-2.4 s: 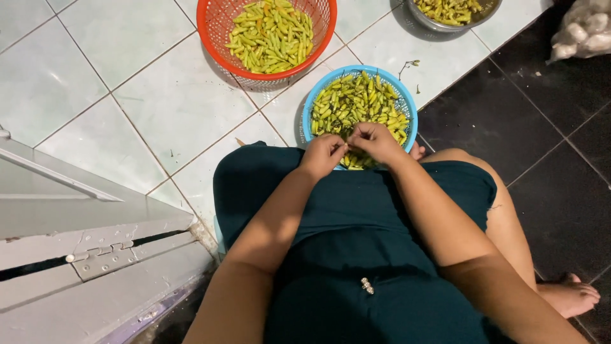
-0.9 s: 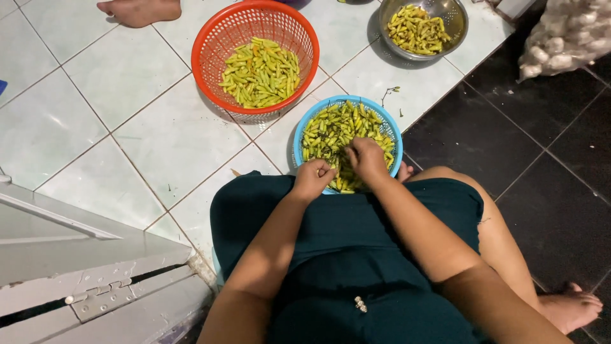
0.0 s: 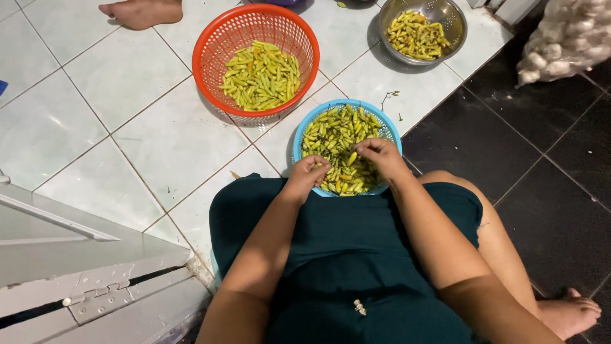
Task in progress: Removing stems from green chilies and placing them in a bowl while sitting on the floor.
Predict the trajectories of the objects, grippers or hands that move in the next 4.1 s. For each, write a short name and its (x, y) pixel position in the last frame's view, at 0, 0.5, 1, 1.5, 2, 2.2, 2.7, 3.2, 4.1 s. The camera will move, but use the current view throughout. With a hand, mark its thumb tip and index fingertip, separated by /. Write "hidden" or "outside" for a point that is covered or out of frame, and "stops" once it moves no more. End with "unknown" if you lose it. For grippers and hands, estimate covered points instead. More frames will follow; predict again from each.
green chili: (352, 158) (331, 168) hidden hidden hidden hidden hidden hidden hidden
left hand: (328, 166)/(328, 165) (332, 168)/(330, 169) (316, 159)/(321, 164) (317, 161)/(324, 165) (328, 161)/(331, 160) (325, 162)/(325, 161) (320, 158)/(322, 159) (323, 159)/(323, 163) (335, 167)/(335, 166)
right hand: (358, 151)/(357, 149) (335, 163)/(339, 163) (361, 160)/(365, 153) (363, 163)/(365, 153) (337, 169)/(339, 162) (338, 163)/(339, 160) (365, 156)/(363, 148) (356, 160)/(359, 153) (334, 168)/(338, 165)

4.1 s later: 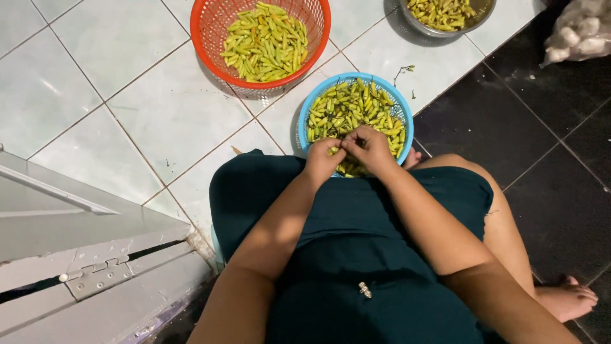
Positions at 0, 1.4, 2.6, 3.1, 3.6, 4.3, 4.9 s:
handful of green chilies: (333, 150) (333, 159) (330, 158) (330, 155) (328, 155) (335, 165) (333, 159)
green chili: hidden hidden hidden hidden hidden (352, 151) (341, 147)
left hand: (344, 145)/(344, 144) (346, 144)/(345, 147) (342, 140)/(342, 143) (337, 138)/(337, 140) (335, 139)/(338, 137) (354, 150)/(350, 156) (339, 143)/(341, 144)
right hand: (343, 146)/(347, 143) (348, 140)/(356, 142) (348, 146)/(356, 145) (370, 128)/(377, 114) (381, 148)/(377, 138) (352, 144)/(358, 145) (356, 131)/(364, 125)

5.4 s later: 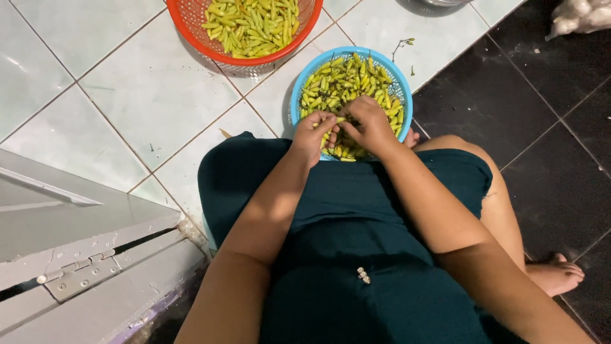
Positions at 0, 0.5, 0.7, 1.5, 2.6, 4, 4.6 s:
handful of green chilies: (326, 139) (319, 125) (321, 126) (323, 137) (331, 136) hidden hidden
green chili: hidden hidden hidden (362, 103) (340, 120) hidden hidden
left hand: (333, 118)/(335, 118) (335, 120)/(336, 118) (336, 124)/(338, 122) (330, 118)/(333, 115) (338, 121)/(337, 128) (349, 134)/(352, 120) (344, 130)/(346, 124)
right hand: (340, 122)/(343, 116) (352, 118)/(353, 120) (352, 119)/(355, 122) (360, 109)/(363, 100) (346, 110)/(357, 116) (364, 137)/(368, 129) (359, 124)/(359, 122)

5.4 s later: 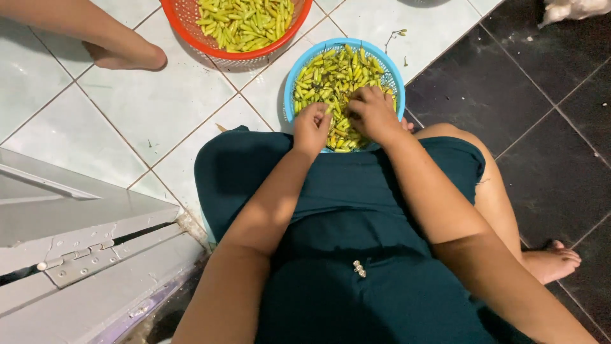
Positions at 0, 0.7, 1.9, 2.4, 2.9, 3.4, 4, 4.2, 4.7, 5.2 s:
green chili: hidden hidden hidden hidden hidden hidden hidden hidden (354, 106) (341, 116)
left hand: (329, 115)/(326, 108) (336, 118)/(336, 117) (336, 119)/(338, 121) (334, 117)/(337, 121) (321, 108)/(329, 112) (336, 119)/(337, 118) (331, 116)/(330, 116) (330, 115)/(332, 113) (333, 111)/(334, 113) (340, 121)/(338, 125)
right hand: (353, 124)/(353, 113) (343, 118)/(351, 115) (347, 120)/(350, 115) (351, 101)/(356, 103) (348, 125)/(351, 120) (347, 118)/(349, 116) (345, 109)/(351, 111) (362, 118)/(359, 109) (355, 111)/(356, 103) (347, 111)/(352, 116)

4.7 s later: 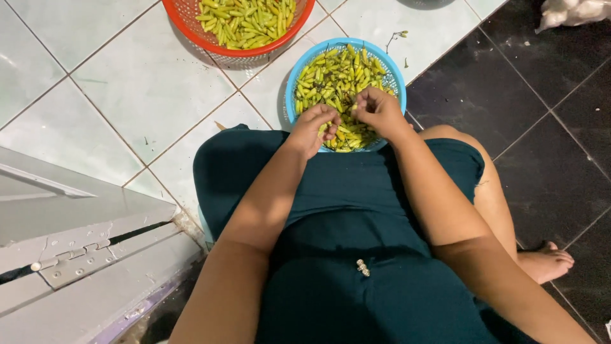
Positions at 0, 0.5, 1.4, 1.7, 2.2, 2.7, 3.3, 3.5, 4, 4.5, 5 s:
handful of green chilies: (323, 128) (324, 122) (326, 120) (329, 128) (319, 125) (324, 119) (324, 122) (317, 123) (321, 115) (326, 122) (322, 116)
green chili: (354, 107) (341, 117) hidden hidden hidden hidden hidden hidden hidden hidden hidden
green chili: hidden hidden hidden hidden hidden hidden hidden hidden (337, 108) (335, 122) hidden
left hand: (333, 111)/(335, 113) (340, 121)/(338, 125) (340, 120)/(342, 122) (339, 117)/(343, 125) (324, 102)/(331, 112) (336, 116)/(335, 123) (339, 119)/(332, 126) (320, 109)/(324, 108) (332, 113)/(333, 111) (341, 123)/(336, 127) (337, 117)/(335, 123)
right hand: (355, 111)/(357, 104) (347, 111)/(352, 116) (351, 109)/(351, 112) (349, 111)/(351, 113) (341, 111)/(348, 106) (342, 114)/(347, 113) (353, 100)/(359, 89) (336, 110)/(342, 105) (337, 114)/(344, 106) (342, 120)/(344, 118) (339, 106)/(344, 110)

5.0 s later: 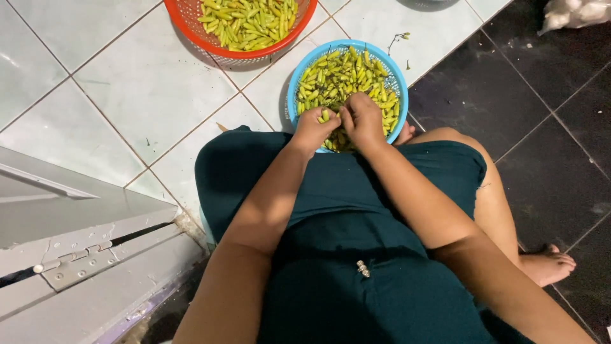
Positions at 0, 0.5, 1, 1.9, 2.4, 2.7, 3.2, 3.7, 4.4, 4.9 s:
handful of green chilies: (324, 117) (328, 118) (319, 122) (328, 121) (327, 129) (326, 129) (327, 127) (327, 127) (324, 130) (330, 132)
left hand: (339, 118)/(337, 123) (339, 122)/(336, 122) (323, 104)/(327, 104) (344, 123)/(340, 125) (336, 113)/(335, 117) (334, 115)/(339, 113) (341, 118)/(340, 119) (340, 118)/(339, 120) (334, 113)/(335, 110) (341, 116)/(342, 115)
right hand: (340, 107)/(346, 110) (349, 100)/(353, 103) (343, 145)/(339, 137) (351, 112)/(355, 116) (366, 111)/(371, 92) (363, 128)/(364, 119) (353, 122)/(353, 118) (353, 110)/(356, 113) (366, 120)/(368, 118) (358, 120)/(361, 121)

